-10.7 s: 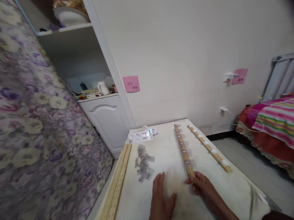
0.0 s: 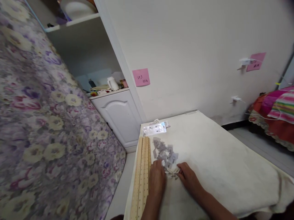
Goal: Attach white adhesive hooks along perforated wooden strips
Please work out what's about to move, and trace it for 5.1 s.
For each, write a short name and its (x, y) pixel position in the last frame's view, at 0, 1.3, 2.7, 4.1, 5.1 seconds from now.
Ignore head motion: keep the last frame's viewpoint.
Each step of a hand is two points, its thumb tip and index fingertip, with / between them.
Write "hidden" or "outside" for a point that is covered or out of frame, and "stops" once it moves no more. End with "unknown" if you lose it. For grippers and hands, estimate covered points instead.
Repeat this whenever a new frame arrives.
right hand: (181, 173)/(177, 168) (183, 169)/(180, 167) (185, 167)/(179, 162) (185, 176)/(182, 175) (190, 196)/(189, 197)

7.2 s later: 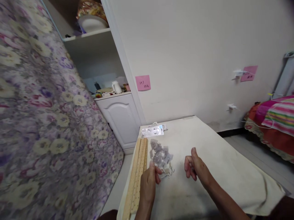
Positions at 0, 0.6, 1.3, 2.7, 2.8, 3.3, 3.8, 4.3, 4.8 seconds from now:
light perforated wooden strip: (140, 173) (141, 171) (149, 168) (197, 188) (198, 188) (199, 186) (199, 182) (198, 183) (196, 182)
left hand: (152, 164)/(161, 175) (143, 186)/(141, 188) (155, 187)/(150, 181) (190, 190)/(197, 198) (191, 195)/(195, 200) (156, 196)/(156, 184) (158, 190)/(158, 179) (157, 191)/(157, 180) (156, 192)/(156, 181)
right hand: (193, 150)/(186, 171) (169, 198)/(173, 204) (161, 219)/(156, 200) (235, 182)/(229, 181) (235, 186)/(229, 178) (234, 187)/(230, 178) (234, 182)/(230, 174) (238, 183)/(232, 172) (179, 175)/(179, 178)

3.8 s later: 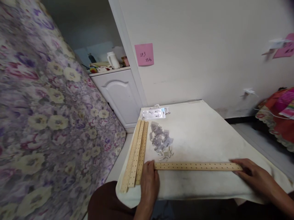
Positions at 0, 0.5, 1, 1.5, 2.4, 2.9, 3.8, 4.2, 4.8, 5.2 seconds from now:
white adhesive hook: hidden hidden hidden (164, 157) (168, 151) (160, 167) (160, 178) (159, 176) (155, 166) (156, 166)
left hand: (154, 170)/(155, 161) (153, 171)/(154, 161) (152, 172)/(153, 162) (152, 173)/(152, 163) (153, 172)/(153, 164) (158, 172)/(157, 164) (160, 177)/(161, 171) (155, 180)/(155, 174) (153, 180)/(154, 175) (153, 179)/(154, 170)
right hand: (234, 170)/(230, 161) (238, 172)/(233, 160) (177, 160)/(176, 161) (168, 158)/(167, 160) (171, 154)/(172, 157) (165, 166)/(167, 171) (161, 172)/(164, 173) (161, 174)/(163, 172) (157, 162)/(157, 163) (158, 162)/(158, 163)

